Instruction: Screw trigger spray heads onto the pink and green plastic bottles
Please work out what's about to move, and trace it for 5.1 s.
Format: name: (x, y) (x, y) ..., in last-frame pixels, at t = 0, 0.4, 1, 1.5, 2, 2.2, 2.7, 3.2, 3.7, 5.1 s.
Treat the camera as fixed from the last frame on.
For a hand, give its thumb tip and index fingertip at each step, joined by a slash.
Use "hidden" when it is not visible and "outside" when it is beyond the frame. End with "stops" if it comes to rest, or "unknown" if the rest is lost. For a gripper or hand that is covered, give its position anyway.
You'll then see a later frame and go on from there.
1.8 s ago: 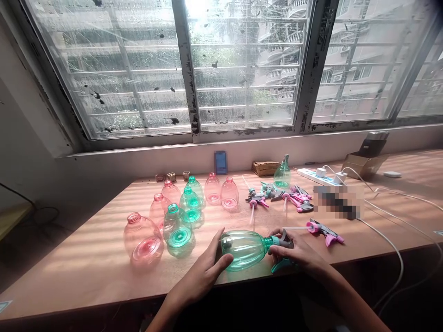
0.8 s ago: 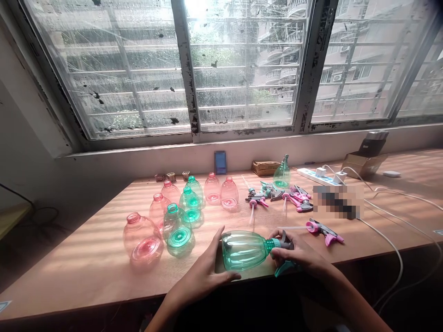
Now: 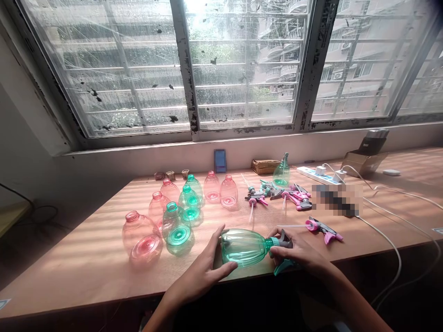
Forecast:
left hand: (235, 264)/(225, 224) (231, 252)/(220, 223) (237, 265)/(224, 225) (236, 267)/(223, 224) (229, 251)/(225, 227) (234, 260)/(225, 227) (234, 263)/(223, 224) (236, 274)/(224, 225) (233, 259)/(223, 224) (231, 255)/(224, 224)

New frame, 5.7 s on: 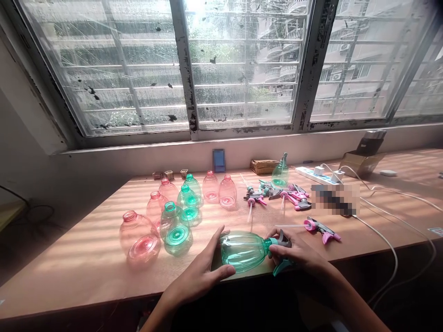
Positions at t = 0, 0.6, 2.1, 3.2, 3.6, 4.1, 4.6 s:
left hand: (234, 267)/(224, 226) (237, 277)/(222, 224) (236, 283)/(223, 224) (231, 262)/(223, 225) (236, 283)/(224, 224) (234, 266)/(224, 225) (237, 283)/(223, 226)

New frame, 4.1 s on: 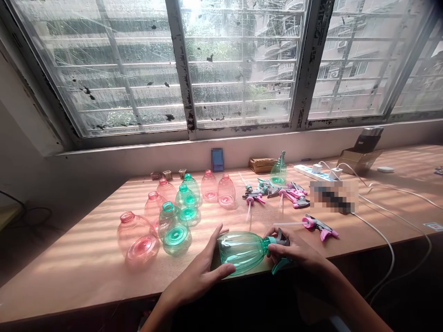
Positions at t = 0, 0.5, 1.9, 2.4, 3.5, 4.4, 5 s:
green plastic bottle: (242, 252) (242, 252) (242, 251) (242, 250) (244, 244) stops
left hand: (233, 265)/(222, 224) (235, 282)/(222, 225) (233, 275)/(223, 225) (231, 260)/(222, 225) (233, 264)/(229, 228) (234, 267)/(222, 222) (231, 269)/(221, 224)
right hand: (268, 248)/(267, 242) (269, 248)/(267, 242) (268, 245)/(268, 241) (268, 245)/(267, 242) (269, 242)/(268, 239) stops

